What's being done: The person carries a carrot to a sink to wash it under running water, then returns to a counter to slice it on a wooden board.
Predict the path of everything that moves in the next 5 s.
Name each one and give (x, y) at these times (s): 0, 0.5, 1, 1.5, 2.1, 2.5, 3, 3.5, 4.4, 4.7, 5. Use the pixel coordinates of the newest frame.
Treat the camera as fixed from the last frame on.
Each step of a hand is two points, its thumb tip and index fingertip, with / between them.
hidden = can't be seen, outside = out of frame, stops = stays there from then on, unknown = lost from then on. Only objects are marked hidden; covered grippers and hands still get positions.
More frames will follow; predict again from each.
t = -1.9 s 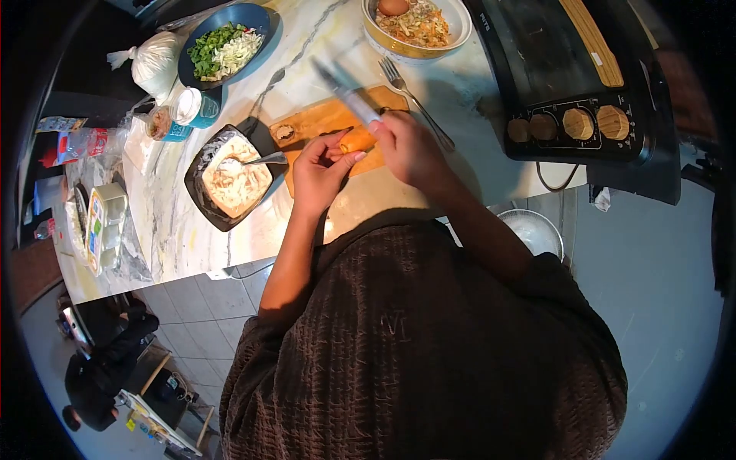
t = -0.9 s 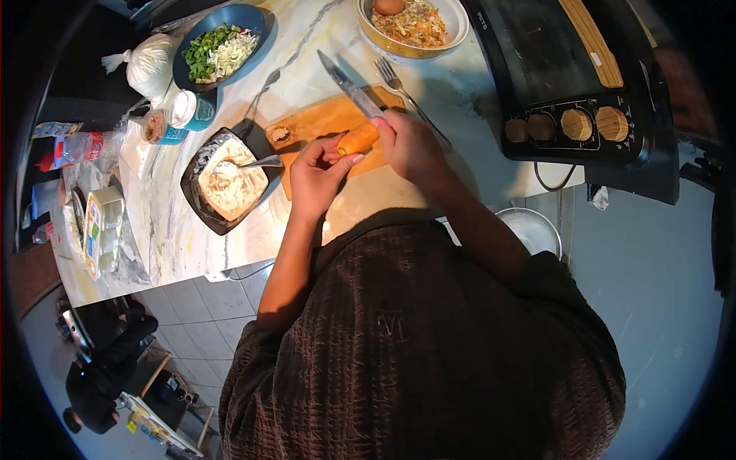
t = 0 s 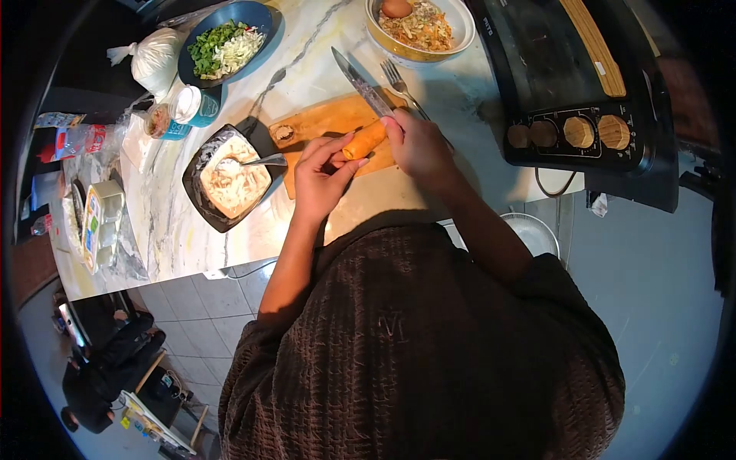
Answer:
steel kitchen knife: (371, 98) (358, 104) (367, 101) (363, 104) (379, 92) (372, 97) (375, 93) (377, 92) (345, 118) (360, 102) (367, 100)
right hand: (387, 120)/(394, 128) (382, 126)/(389, 133) (385, 122)/(394, 132) (382, 127)/(388, 134) (393, 119)/(401, 129) (390, 122)/(396, 130) (390, 117)/(396, 127) (392, 115)/(398, 126) (370, 135)/(374, 135) (374, 128)/(378, 130) (380, 124)/(384, 129)

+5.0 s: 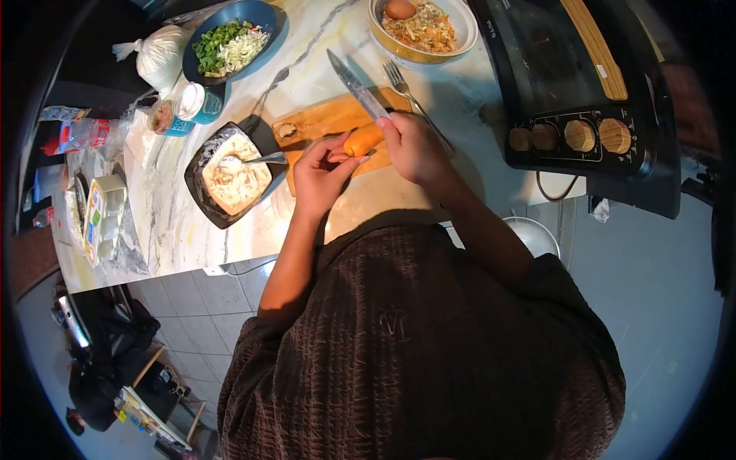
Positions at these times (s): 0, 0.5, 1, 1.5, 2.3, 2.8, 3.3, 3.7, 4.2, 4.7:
steel kitchen knife: (368, 100) (364, 105) (356, 107) (380, 91) (375, 96) (359, 101) (346, 119) (365, 100) (378, 96) (376, 96)
right hand: (381, 124)/(385, 130) (379, 125)/(387, 133) (381, 121)/(388, 130) (390, 110)/(398, 123) (389, 115)/(395, 125) (378, 121)/(384, 128) (370, 135)/(377, 135) (382, 124)/(388, 129) (394, 119)/(398, 124) (392, 118)/(398, 126)

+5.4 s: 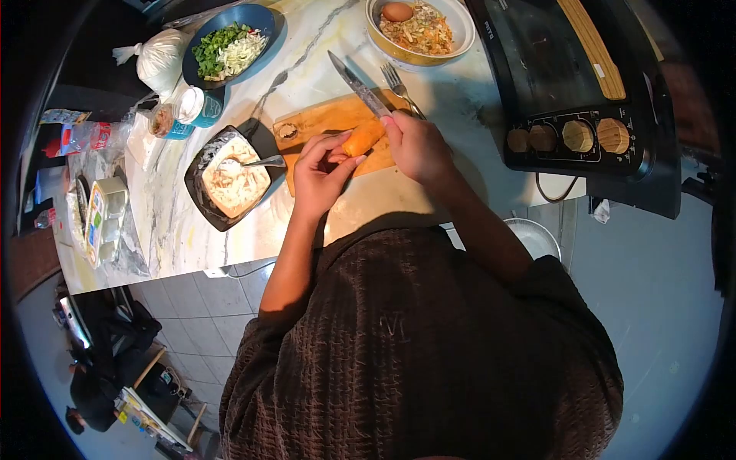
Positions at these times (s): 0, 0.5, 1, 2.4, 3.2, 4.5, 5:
steel kitchen knife: (369, 98) (367, 101) (358, 110) (371, 102) (366, 101) (381, 101) (376, 101)

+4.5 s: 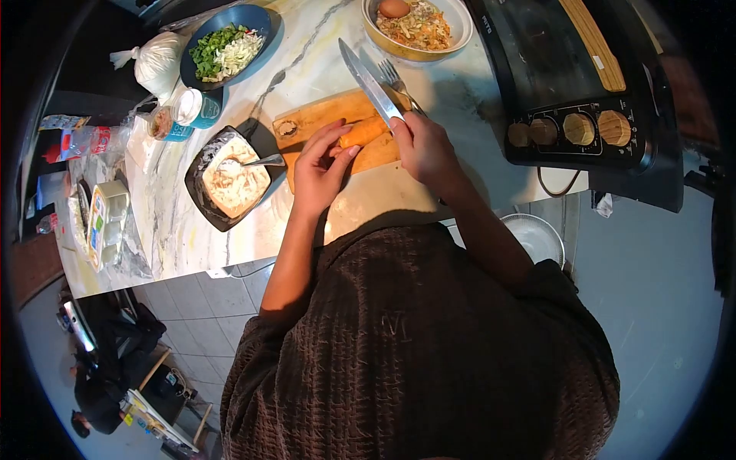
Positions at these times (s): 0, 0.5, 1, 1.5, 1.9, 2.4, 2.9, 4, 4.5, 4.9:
steel kitchen knife: (379, 98) (374, 97) (375, 96) (356, 105) (378, 89) (367, 95) (354, 106) (373, 94) stops
right hand: (397, 122)/(403, 132) (391, 120)/(400, 130) (390, 121)/(398, 132) (381, 122)/(386, 125) (389, 116)/(392, 121) (385, 119)/(389, 123) (380, 125)/(386, 129) (389, 121)/(397, 129) (394, 119)/(402, 128) (388, 118)/(393, 124)

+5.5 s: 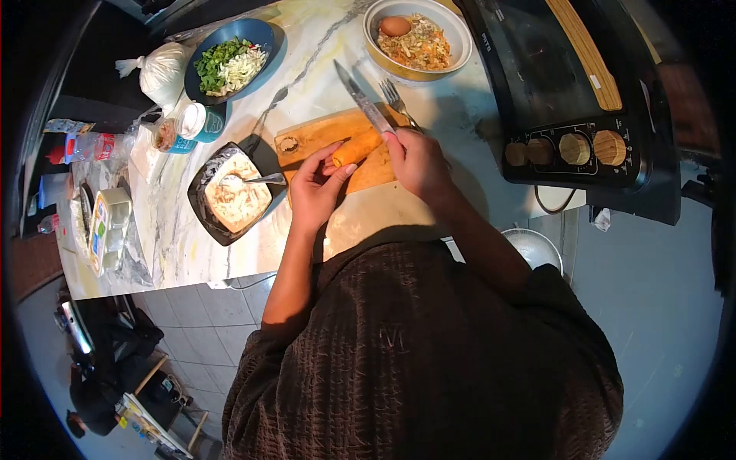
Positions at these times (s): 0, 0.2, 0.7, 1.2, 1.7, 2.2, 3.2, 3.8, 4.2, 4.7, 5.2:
steel kitchen knife: (371, 112) (372, 112) (364, 120) (375, 114) (389, 115) (381, 125) (338, 132) (341, 126) (344, 127) (338, 130) (353, 121)
left hand: (350, 168)/(339, 146) (349, 165)/(338, 149) (343, 162)/(334, 145) (337, 143)/(327, 125) (361, 152)/(352, 128) (349, 168)/(332, 149) (340, 166)/(341, 152) (338, 161)/(340, 153) (340, 164)/(339, 151) (335, 159)/(343, 158) (336, 158)/(346, 162)
right hand: (385, 140)/(395, 149) (386, 141)/(394, 147) (383, 143)/(392, 147) (392, 142)/(400, 153) (404, 142)/(410, 154) (401, 151)/(407, 157) (365, 148)/(373, 147) (363, 147)/(372, 149) (367, 146)/(378, 151) (367, 144)/(378, 147) (375, 140)/(382, 144)

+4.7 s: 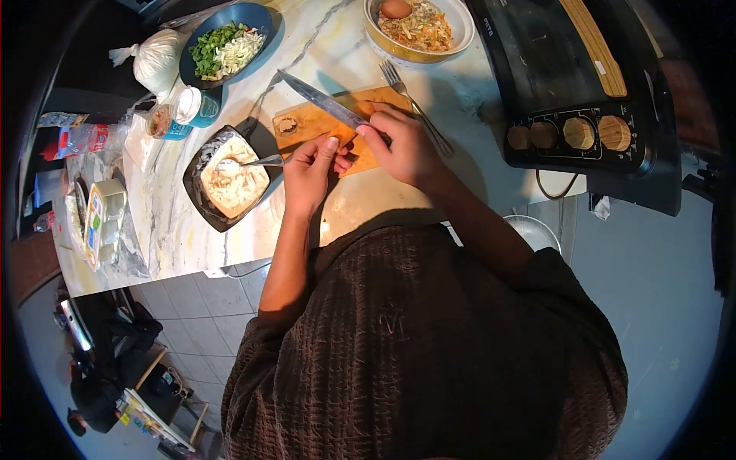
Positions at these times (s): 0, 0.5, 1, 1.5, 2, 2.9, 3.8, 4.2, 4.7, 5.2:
steel kitchen knife: (338, 110) (354, 101) (344, 113) (348, 107) (348, 107) (364, 93) (357, 100) (353, 103) (350, 108) (350, 97)
left hand: (335, 140)/(343, 139) (336, 139)/(347, 144) (345, 149)/(339, 131) (351, 154)/(343, 134) (351, 153)/(342, 136) (354, 158)/(343, 135) (344, 145)/(342, 134) stops

